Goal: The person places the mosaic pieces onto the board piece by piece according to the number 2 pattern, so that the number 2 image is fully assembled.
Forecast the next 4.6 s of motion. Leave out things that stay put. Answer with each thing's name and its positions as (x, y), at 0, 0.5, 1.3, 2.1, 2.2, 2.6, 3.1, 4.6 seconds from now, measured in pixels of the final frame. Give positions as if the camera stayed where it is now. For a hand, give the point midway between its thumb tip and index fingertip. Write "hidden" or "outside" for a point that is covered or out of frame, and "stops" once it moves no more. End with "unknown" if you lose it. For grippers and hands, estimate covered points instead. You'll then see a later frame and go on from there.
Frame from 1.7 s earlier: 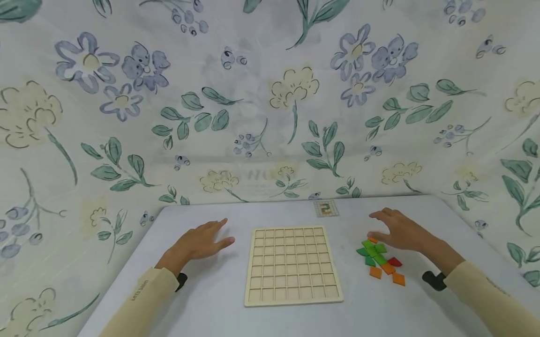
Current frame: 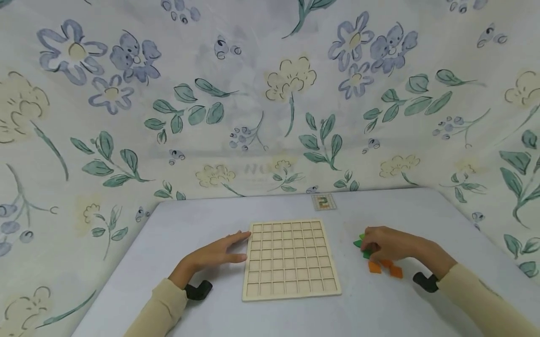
dark green quarter-circle mosaic piece: (366, 255) (366, 256) (365, 254) (363, 247) (361, 245) (349, 236) (334, 229) (298, 231)
right hand: (350, 257) (350, 258) (349, 256) (348, 249) (346, 247) (334, 237) (318, 230) (282, 232)

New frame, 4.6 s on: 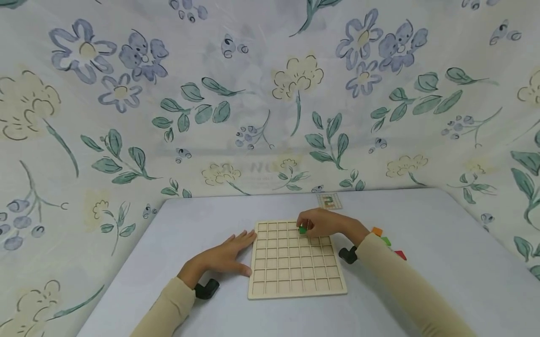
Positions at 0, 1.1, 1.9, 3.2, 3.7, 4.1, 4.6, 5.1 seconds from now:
right hand: (287, 231) (287, 233) (288, 234) (288, 233) (309, 227) (330, 227) (358, 233) (371, 237)

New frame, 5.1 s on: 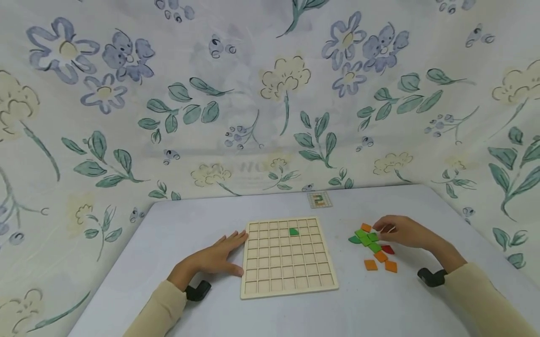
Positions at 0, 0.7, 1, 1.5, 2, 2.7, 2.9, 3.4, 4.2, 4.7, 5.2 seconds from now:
light green square mosaic piece: (372, 237) (372, 237) (372, 237) (372, 237) (372, 237) (372, 237) (372, 237) (372, 236) (371, 234) (366, 233) (359, 232)
right hand: (360, 234) (357, 236) (357, 237) (356, 237) (356, 238) (355, 237) (356, 237) (356, 236) (355, 234) (350, 233) (344, 231)

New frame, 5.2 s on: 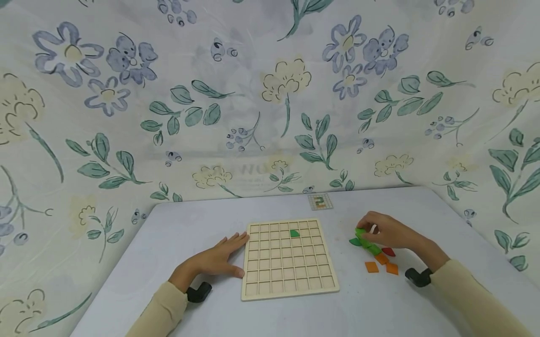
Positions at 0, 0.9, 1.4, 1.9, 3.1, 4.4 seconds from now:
light green square mosaic piece: (360, 233) (337, 229) (320, 226) (303, 225) (283, 229) (284, 233)
right hand: (345, 233) (320, 230) (305, 227) (288, 226) (269, 230) (269, 234)

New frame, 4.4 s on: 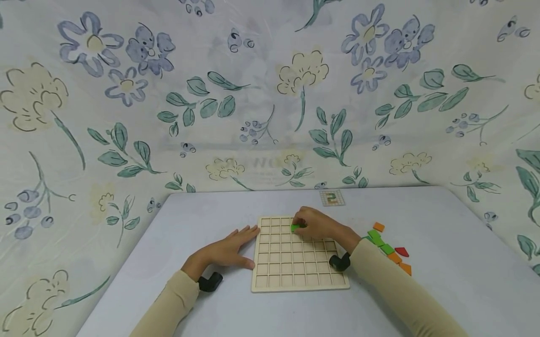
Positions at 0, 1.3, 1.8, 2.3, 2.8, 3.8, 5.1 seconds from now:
right hand: (280, 229) (279, 229) (285, 220) (315, 213) (338, 216) (361, 224) (361, 226)

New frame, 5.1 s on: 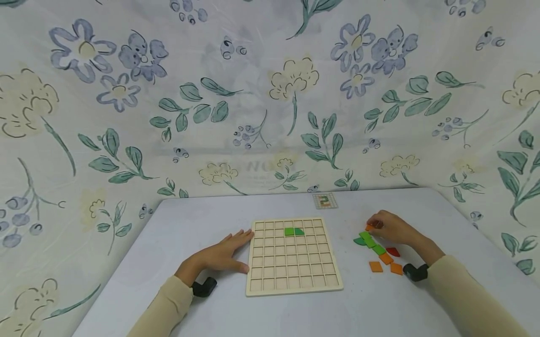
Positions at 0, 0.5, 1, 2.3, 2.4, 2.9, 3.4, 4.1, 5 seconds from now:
orange square mosaic piece: (370, 228) (371, 229) (370, 228) (371, 228) (371, 228) (371, 226) (365, 223) (350, 222) (332, 223)
right hand: (353, 228) (353, 228) (354, 229) (355, 229) (355, 229) (353, 226) (348, 224) (335, 222) (316, 223)

